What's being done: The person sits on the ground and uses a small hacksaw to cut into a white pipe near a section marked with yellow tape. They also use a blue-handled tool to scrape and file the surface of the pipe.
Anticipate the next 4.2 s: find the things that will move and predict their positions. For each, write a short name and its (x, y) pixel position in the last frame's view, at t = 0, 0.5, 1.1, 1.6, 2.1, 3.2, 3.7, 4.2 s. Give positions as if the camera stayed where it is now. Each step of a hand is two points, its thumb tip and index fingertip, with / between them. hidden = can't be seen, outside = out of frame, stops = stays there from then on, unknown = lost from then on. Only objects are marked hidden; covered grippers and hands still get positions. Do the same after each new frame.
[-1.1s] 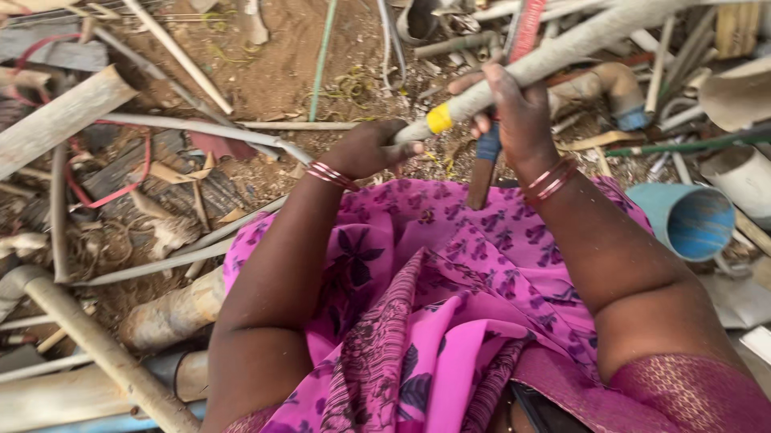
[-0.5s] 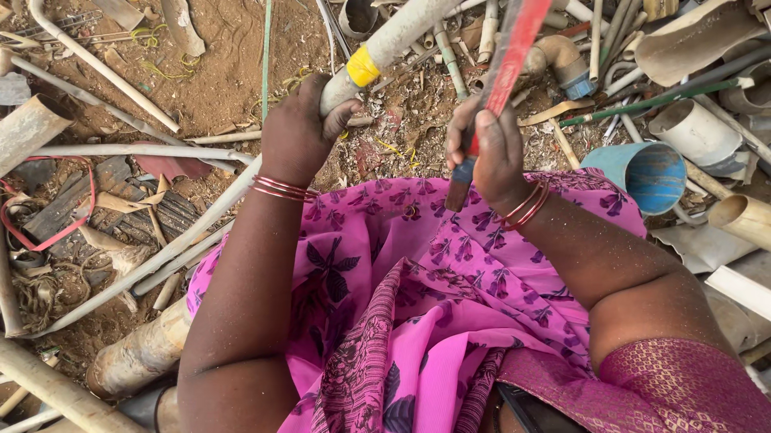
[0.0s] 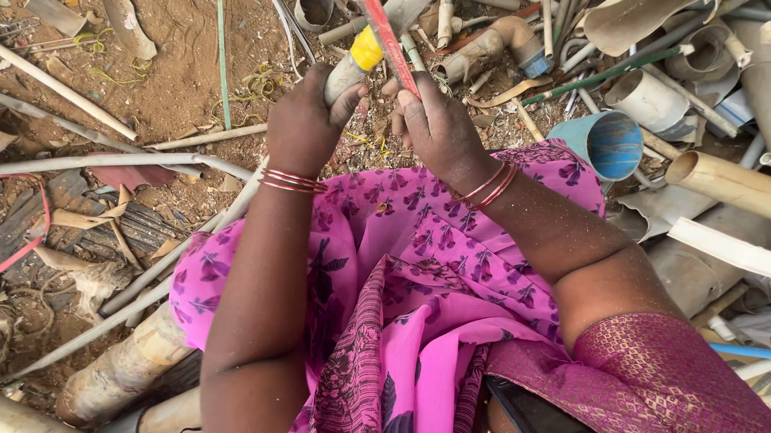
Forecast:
white pipe with yellow tape: (392, 22) (397, 25) (393, 16) (390, 14) (324, 60) (305, 73) (333, 85) (378, 76)
small red hacksaw with blue-taped handle: (398, 63) (393, 61) (392, 55) (389, 52) (371, 89) (360, 105) (367, 85) hidden
left hand: (366, 93)/(332, 76) (370, 97)/(328, 84) (368, 93)/(326, 86) (364, 86)/(328, 84) (337, 75)/(304, 81) (325, 86)/(300, 77) (341, 93)/(313, 93) (365, 120)/(337, 114)
right hand: (403, 93)/(390, 86) (399, 96)/(384, 87) (388, 86)/(384, 74) (383, 78)/(389, 61) (371, 114)/(378, 100) (362, 124)/(373, 112) (361, 104)/(372, 86) unknown

